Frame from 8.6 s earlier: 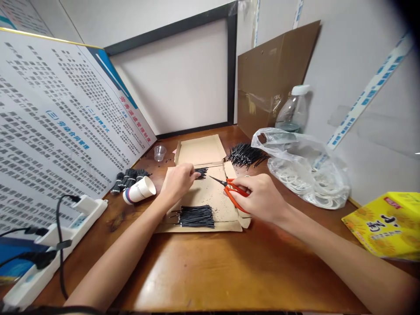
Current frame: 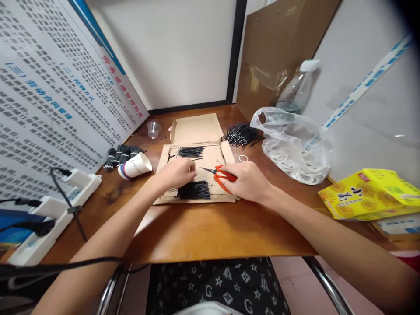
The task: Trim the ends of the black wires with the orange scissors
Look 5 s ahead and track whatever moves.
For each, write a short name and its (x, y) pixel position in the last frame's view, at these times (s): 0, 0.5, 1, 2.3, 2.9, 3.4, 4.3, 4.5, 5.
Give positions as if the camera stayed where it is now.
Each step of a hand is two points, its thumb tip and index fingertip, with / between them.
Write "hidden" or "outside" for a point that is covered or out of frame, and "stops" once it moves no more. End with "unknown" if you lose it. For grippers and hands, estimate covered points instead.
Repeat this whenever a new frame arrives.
orange-handled scissors: (218, 174) (218, 174) (221, 174) (216, 183) (218, 182) (217, 183) (218, 181) (220, 176) (229, 159)
short black wire: hidden hidden (196, 174) (194, 176) (195, 175) (195, 176) (195, 175) (191, 172) (198, 149)
left hand: (194, 171)/(191, 176) (197, 182)/(198, 184) (189, 175)/(191, 178) (197, 178)/(200, 181) (197, 178)/(202, 181) (196, 179)/(203, 181) (196, 180)/(202, 181) (193, 175)/(197, 172) (196, 153)/(198, 156)
right hand: (223, 175)/(221, 176) (221, 175)/(221, 178) (222, 176)/(222, 178) (218, 185)/(223, 191) (219, 184)/(223, 189) (219, 184)/(223, 190) (220, 182)/(219, 185) (222, 178)/(224, 182) (229, 160)/(231, 164)

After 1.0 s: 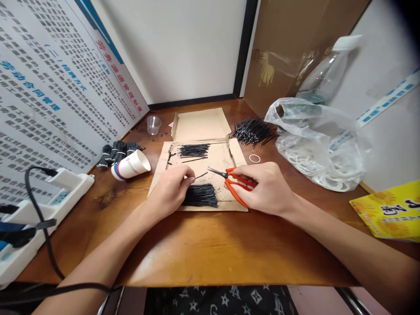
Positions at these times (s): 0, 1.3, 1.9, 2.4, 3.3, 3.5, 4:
orange-handled scissors: (230, 178) (225, 189) (228, 188) (226, 189) (227, 187) (230, 180) (240, 159)
short black wire: (199, 176) (198, 180) (199, 179) (199, 180) (199, 179) (194, 175) (202, 146)
left hand: (191, 178)/(193, 182) (201, 183)/(205, 187) (201, 183)/(208, 187) (201, 184)/(208, 186) (200, 185)/(208, 187) (196, 179)/(202, 175) (200, 152)/(201, 155)
right hand: (231, 180)/(231, 181) (228, 192)/(233, 199) (229, 191)/(233, 197) (229, 191)/(233, 199) (230, 188)/(228, 192) (233, 183)/(235, 189) (241, 161)/(243, 166)

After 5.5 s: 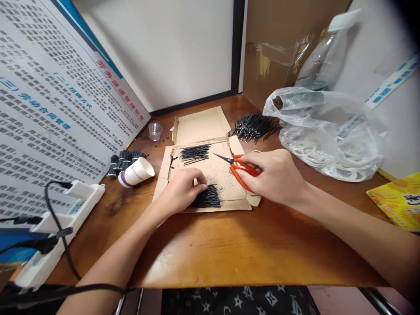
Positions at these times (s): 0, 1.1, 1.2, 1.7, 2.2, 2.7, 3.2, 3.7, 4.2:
orange-handled scissors: (236, 164) (236, 171) (235, 171) (232, 176) stops
short black wire: hidden (199, 163) (199, 163) (200, 170) stops
left hand: (205, 185)/(205, 188) (201, 165)/(206, 165) (202, 167)/(207, 166) (205, 171)/(209, 173) (205, 171)/(208, 173) (206, 172)/(207, 175) stops
right hand: (237, 165)/(239, 169) (237, 174)/(241, 180) (237, 173)/(243, 180) (233, 177)/(231, 177) (235, 176)/(234, 180) (234, 178)/(231, 178) (234, 176)/(234, 179) (235, 178)/(235, 182) (234, 179)/(235, 183)

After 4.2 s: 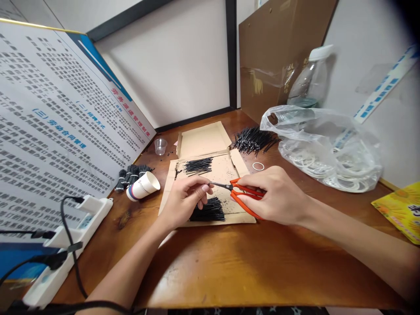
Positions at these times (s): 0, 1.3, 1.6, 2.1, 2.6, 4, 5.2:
orange-handled scissors: (236, 190) (238, 182) (239, 175) (238, 178) (238, 183) (234, 192) (234, 193)
short black wire: (205, 184) (202, 182) (201, 168) hidden hidden hidden hidden
left hand: (211, 186)/(213, 189) (205, 184)/(209, 184) (199, 170)/(202, 174) (208, 201)/(209, 202) (206, 193)/(209, 197) (209, 187)/(207, 189) (211, 188)/(207, 189)
right hand: (238, 192)/(239, 196) (240, 184)/(242, 190) (242, 178)/(246, 183) (242, 180)/(245, 185) (240, 186)/(243, 188) (237, 192)/(238, 197) (236, 194)/(239, 198)

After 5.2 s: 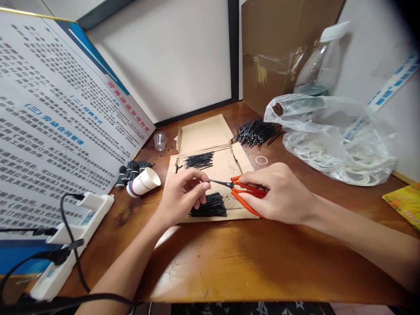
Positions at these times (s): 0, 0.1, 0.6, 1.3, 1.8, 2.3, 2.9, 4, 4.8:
orange-handled scissors: (236, 188) (236, 188) (236, 187) (236, 189) (236, 189) (235, 190) (236, 185) (236, 180) (238, 177)
short black wire: (203, 182) (204, 183) (204, 182) (204, 183) (204, 183) (204, 183) (202, 183) (199, 169) hidden
left hand: (212, 184)/(208, 185) (212, 185)/(208, 186) (213, 185)/(208, 185) (212, 185)/(207, 186) (212, 185)/(205, 186) (212, 186)/(205, 186) (212, 185)/(204, 186) (201, 171)/(202, 173) (204, 179)/(210, 182)
right hand: (238, 190)/(241, 194) (239, 190)/(241, 194) (238, 190)/(240, 194) (238, 191)/(240, 195) (239, 192)/(240, 195) (238, 190)/(240, 194) (239, 188)/(243, 194) (240, 182)/(243, 188) (242, 179)/(245, 183)

